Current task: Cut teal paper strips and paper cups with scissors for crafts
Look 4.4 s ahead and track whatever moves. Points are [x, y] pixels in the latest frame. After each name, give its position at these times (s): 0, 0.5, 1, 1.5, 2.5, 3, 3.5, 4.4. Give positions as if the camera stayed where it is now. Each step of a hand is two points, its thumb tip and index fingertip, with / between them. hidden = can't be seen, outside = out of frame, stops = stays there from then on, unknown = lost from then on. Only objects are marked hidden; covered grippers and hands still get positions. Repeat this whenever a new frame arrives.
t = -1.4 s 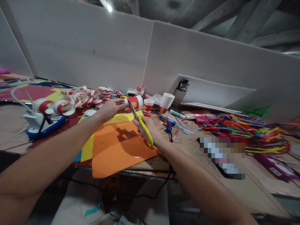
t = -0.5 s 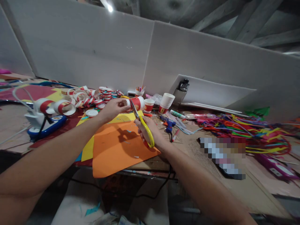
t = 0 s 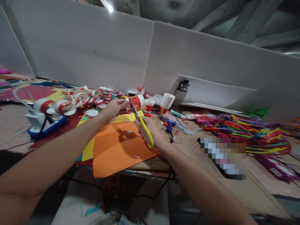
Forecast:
left hand: [130, 101]/[132, 105] [132, 106]/[133, 105] [134, 108]/[132, 106] [133, 105]/[134, 101] [132, 104]/[133, 105] [133, 106]/[134, 104] [133, 105]/[133, 104] [130, 102]/[132, 107]

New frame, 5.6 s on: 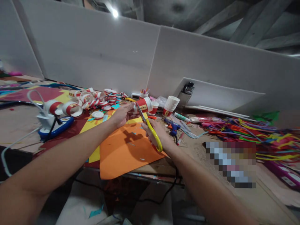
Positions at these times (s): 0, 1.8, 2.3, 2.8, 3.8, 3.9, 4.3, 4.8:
left hand: [135, 101]/[138, 106] [137, 105]/[139, 105] [138, 107]/[140, 105] [137, 106]/[138, 106] [137, 104]/[139, 105] [137, 104]/[139, 106] [139, 106]/[140, 105] [139, 108]/[140, 107]

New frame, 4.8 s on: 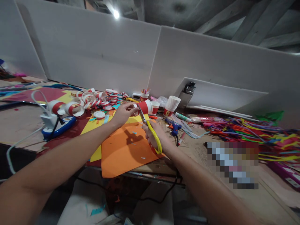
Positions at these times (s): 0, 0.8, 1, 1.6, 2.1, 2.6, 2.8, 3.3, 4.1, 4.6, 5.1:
left hand: [140, 108]/[141, 107] [138, 105]/[139, 109] [138, 105]/[139, 108] [139, 106]/[139, 108] [139, 107]/[140, 106] [138, 106]/[140, 107] [139, 107]/[140, 105] [139, 108]/[140, 104] [139, 110]/[139, 105] [140, 113]/[140, 107] [135, 110]/[134, 104]

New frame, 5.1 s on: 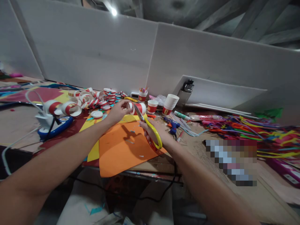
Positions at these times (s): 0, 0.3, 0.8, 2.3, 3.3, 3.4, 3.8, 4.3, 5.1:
yellow and red handled scissors: [147, 124] [148, 124] [148, 125] hidden [149, 120] [148, 119] stops
red and white paper cup: [140, 109] [141, 108] [139, 110] [141, 112] [133, 118] stops
round white paper cup base: [131, 108] [131, 107] [129, 105] [130, 105] [133, 99] [134, 100] [136, 102] [137, 103] [134, 101]
left hand: [133, 109]/[132, 103] [133, 108]/[131, 102] [131, 109]/[131, 99] [131, 110]/[133, 100] [128, 96]/[132, 94] [129, 97]/[133, 97] [133, 101]/[135, 100] [134, 103]/[137, 100] [131, 99]/[134, 103]

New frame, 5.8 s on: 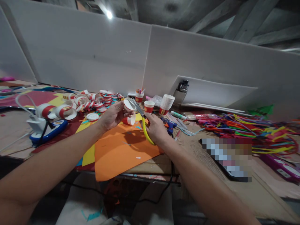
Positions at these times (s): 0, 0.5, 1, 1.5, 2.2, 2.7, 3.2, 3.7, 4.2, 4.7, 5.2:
left hand: [125, 100]/[130, 104] [125, 100]/[130, 102] [124, 99]/[129, 107] [119, 94]/[129, 103] [121, 95]/[129, 106] [120, 95]/[129, 103] [122, 97]/[130, 109] [122, 96]/[128, 103] [124, 99]/[130, 106] stops

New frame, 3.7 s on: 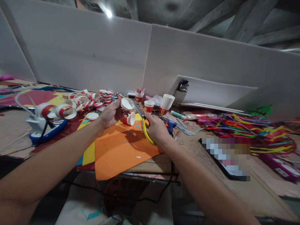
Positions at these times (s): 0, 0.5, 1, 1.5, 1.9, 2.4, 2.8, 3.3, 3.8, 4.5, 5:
yellow and red handled scissors: [143, 119] [143, 119] [143, 119] [143, 119] [143, 119] [143, 119] [143, 119] [143, 120] [143, 120] [143, 121] [152, 118]
round white paper cup base: [127, 104] [128, 107] [127, 103] [129, 107] [128, 105] [129, 108] [128, 106] [129, 107] [126, 106] [126, 109] [132, 110]
left hand: [122, 96]/[128, 103] [124, 98]/[131, 106] [123, 97]/[129, 104] [123, 98]/[132, 107] [121, 96]/[130, 105] [125, 100]/[131, 108] [121, 96]/[130, 106] [124, 99]/[131, 108] [122, 96]/[130, 107] [122, 96]/[130, 110] [134, 116]/[134, 104]
right hand: [144, 123]/[143, 117] [144, 123]/[142, 116] [143, 123]/[143, 117] [144, 123]/[143, 116] [144, 124]/[143, 116] [144, 123]/[143, 116] [145, 124]/[143, 118] [144, 124]/[143, 116] [143, 124]/[142, 117] [143, 124]/[142, 118] [144, 116]/[147, 120]

